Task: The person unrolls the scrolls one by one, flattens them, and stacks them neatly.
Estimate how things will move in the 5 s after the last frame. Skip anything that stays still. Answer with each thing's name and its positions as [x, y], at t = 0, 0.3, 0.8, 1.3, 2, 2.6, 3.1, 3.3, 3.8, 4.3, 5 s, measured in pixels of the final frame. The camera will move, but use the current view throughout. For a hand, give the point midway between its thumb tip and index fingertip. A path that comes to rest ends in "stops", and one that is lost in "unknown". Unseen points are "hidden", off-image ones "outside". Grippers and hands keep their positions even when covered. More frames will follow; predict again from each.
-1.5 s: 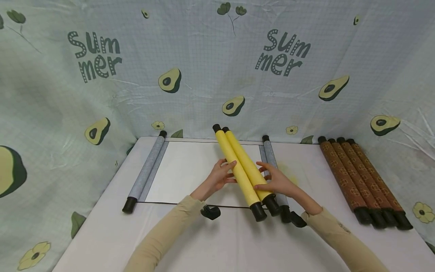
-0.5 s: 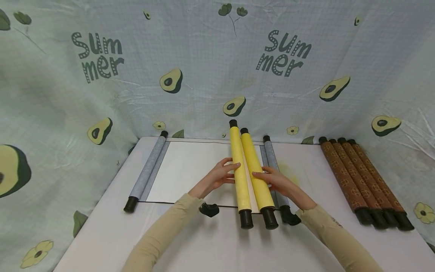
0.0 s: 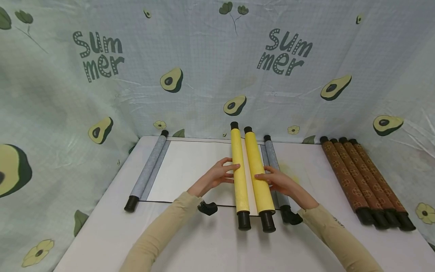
left hand: [234, 162] [232, 163] [229, 163] [230, 164] [229, 163] [230, 163] [229, 165] [229, 166] [228, 165] [225, 164] [228, 166]

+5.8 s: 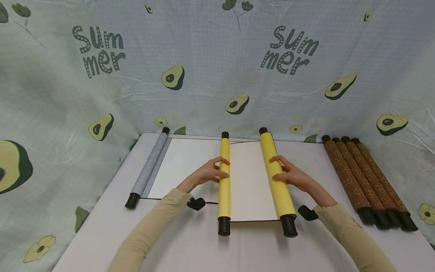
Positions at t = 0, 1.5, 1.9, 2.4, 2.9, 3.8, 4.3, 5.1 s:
left hand: [226, 170] [224, 170] [222, 168] [218, 168] [217, 171] [213, 170] stops
right hand: [268, 169] [273, 166] [276, 165] [274, 169] [275, 167] [280, 164] [281, 165] [282, 168]

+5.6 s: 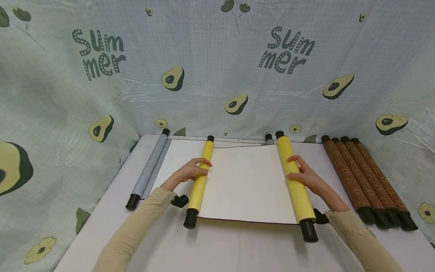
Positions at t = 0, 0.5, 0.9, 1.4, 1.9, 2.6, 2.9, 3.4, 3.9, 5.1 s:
left hand: [206, 170] [204, 170] [204, 171] [201, 169] [198, 170] [198, 175] [195, 175] [191, 173] [186, 175] [183, 170]
right hand: [284, 168] [286, 171] [284, 173] [286, 169] [291, 169] [294, 172] [296, 174] [298, 173] [300, 170] [302, 170]

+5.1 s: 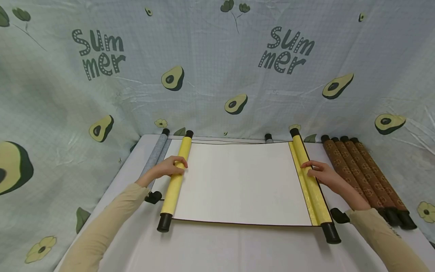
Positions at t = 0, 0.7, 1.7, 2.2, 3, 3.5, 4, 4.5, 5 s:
yellow scroll with black end caps: [244, 181] [244, 181] [241, 179] [240, 180] [239, 180] [239, 178] [235, 178] [233, 173] [229, 171]
left hand: [183, 170] [181, 170] [175, 166] [173, 166] [171, 168] [168, 159] [162, 163] [160, 161] [158, 159]
right hand: [301, 170] [302, 173] [305, 169] [306, 169] [306, 169] [308, 167] [303, 167] [301, 164] [297, 162]

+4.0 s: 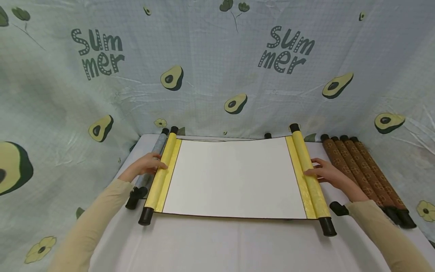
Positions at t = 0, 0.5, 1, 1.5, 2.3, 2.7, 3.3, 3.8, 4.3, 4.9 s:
yellow scroll with black end caps: [235, 178] [232, 173] [229, 171] [228, 171] [226, 170] stops
left hand: [162, 163] [160, 161] [157, 159] [157, 158] [158, 159] [159, 158] [161, 160] [159, 172] [156, 194] [151, 198]
right hand: [303, 167] [301, 164] [297, 161] [293, 162] [290, 162] [287, 162] [289, 166] [293, 182] [294, 200] [292, 203]

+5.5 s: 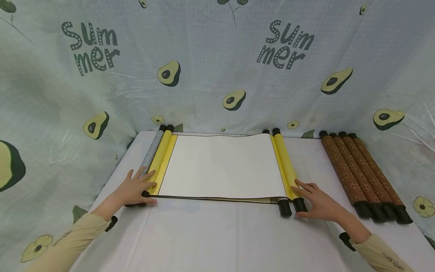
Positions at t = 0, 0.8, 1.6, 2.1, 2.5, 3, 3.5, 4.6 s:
left hand: [153, 193] [160, 182] [199, 183] [231, 181] [259, 176] [271, 179] [266, 182] [263, 186]
right hand: [290, 201] [291, 193] [310, 185] [331, 188] [343, 191] [348, 190] [354, 189] [353, 187]

